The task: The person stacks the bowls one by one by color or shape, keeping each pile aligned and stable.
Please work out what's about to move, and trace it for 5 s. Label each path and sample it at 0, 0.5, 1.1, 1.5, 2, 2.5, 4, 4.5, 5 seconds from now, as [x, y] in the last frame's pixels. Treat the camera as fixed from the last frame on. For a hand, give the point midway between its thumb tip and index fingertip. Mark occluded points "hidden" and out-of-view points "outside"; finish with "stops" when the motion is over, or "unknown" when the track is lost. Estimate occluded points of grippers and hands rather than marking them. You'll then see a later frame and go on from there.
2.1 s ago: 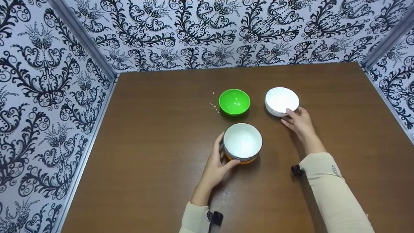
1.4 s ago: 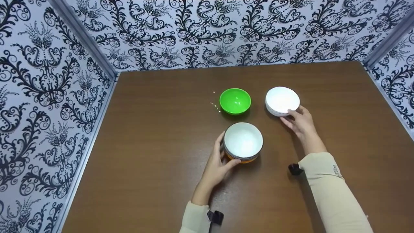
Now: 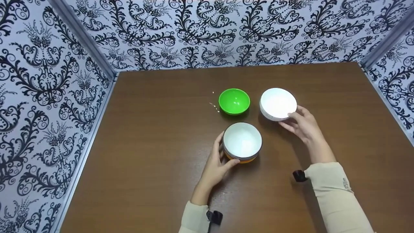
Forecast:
white bowl: [278, 104] [274, 106] [270, 106] [266, 107] [260, 110] [254, 117] [243, 133] [243, 136] [242, 137]
right hand: [293, 111] [290, 111] [285, 111] [282, 110] [276, 113] [271, 117] [260, 127] stops

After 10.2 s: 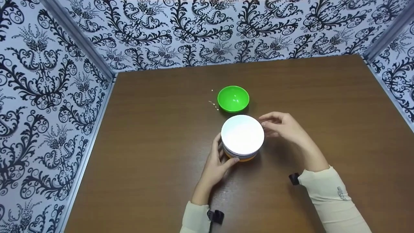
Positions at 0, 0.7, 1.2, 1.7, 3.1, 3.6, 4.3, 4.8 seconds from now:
right hand: [262, 124] [261, 119] [259, 117] [255, 114] [251, 105] stops

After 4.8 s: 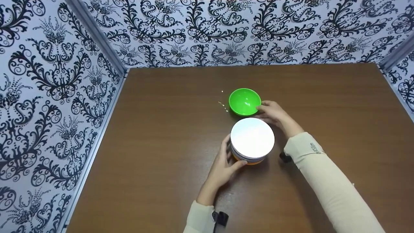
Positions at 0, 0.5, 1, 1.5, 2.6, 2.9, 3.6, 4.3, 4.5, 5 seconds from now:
green plastic bowl: [245, 102] [247, 101] [250, 100] [251, 98] [253, 95] [253, 97] [253, 107] [252, 122] [252, 125] [252, 131]
right hand: [259, 107] [261, 107] [264, 104] [265, 103] [268, 97] [268, 97] [268, 103] [265, 114] [265, 116] [265, 120]

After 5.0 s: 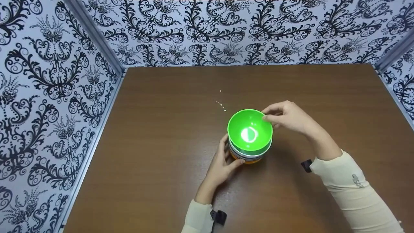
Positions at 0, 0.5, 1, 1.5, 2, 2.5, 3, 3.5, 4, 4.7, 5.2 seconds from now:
right hand: [263, 119] [262, 122] [263, 124] [263, 123] [264, 124] [264, 124] [263, 123] [262, 136] stops

